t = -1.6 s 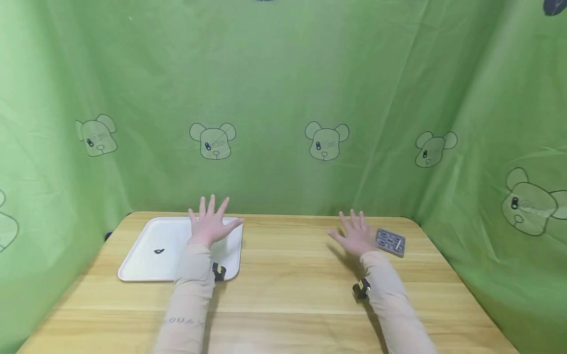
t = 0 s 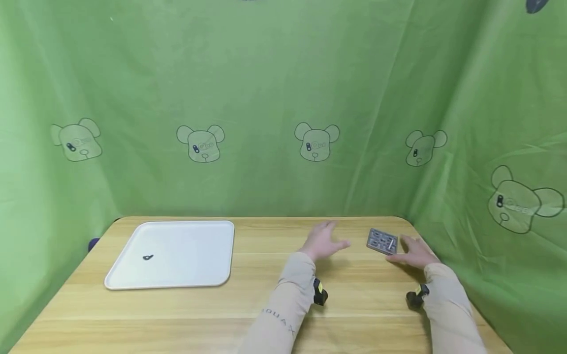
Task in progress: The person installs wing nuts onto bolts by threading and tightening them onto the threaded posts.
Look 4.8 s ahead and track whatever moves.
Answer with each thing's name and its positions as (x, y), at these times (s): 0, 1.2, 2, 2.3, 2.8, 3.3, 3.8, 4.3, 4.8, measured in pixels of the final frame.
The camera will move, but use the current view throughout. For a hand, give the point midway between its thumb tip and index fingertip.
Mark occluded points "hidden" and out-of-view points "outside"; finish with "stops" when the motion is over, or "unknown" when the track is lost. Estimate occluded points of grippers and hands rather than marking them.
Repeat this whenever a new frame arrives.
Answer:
gray square bolt board: (382, 242) (365, 249) (342, 260) (332, 263) (311, 267) (295, 274) (279, 280) (273, 281) (273, 281)
left hand: (357, 230) (364, 247) (347, 258) (336, 261) (316, 265) (298, 272) (283, 277) (276, 278) (258, 250)
right hand: (407, 245) (388, 251) (366, 260) (356, 263) (338, 267) (320, 273) (304, 278) (298, 279) (298, 278)

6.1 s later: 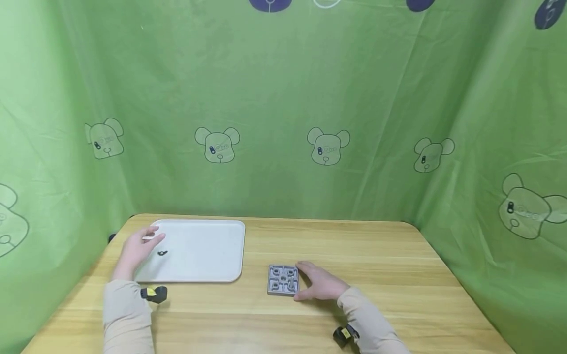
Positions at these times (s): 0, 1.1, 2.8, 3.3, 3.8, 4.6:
black wing nut: (162, 253) (164, 253) (165, 255) (165, 256) (166, 253) (199, 228)
left hand: (177, 230) (177, 252) (175, 250) (176, 256) (177, 253) (211, 229)

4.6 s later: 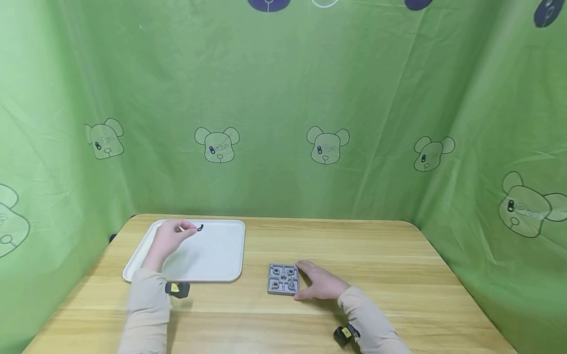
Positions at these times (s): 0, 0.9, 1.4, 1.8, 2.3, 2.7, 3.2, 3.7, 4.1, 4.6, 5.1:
black wing nut: (199, 228) (281, 257) (291, 269) (292, 273) stops
left hand: (211, 228) (290, 255) (301, 268) (302, 273) (302, 274) (302, 274) (304, 274) stops

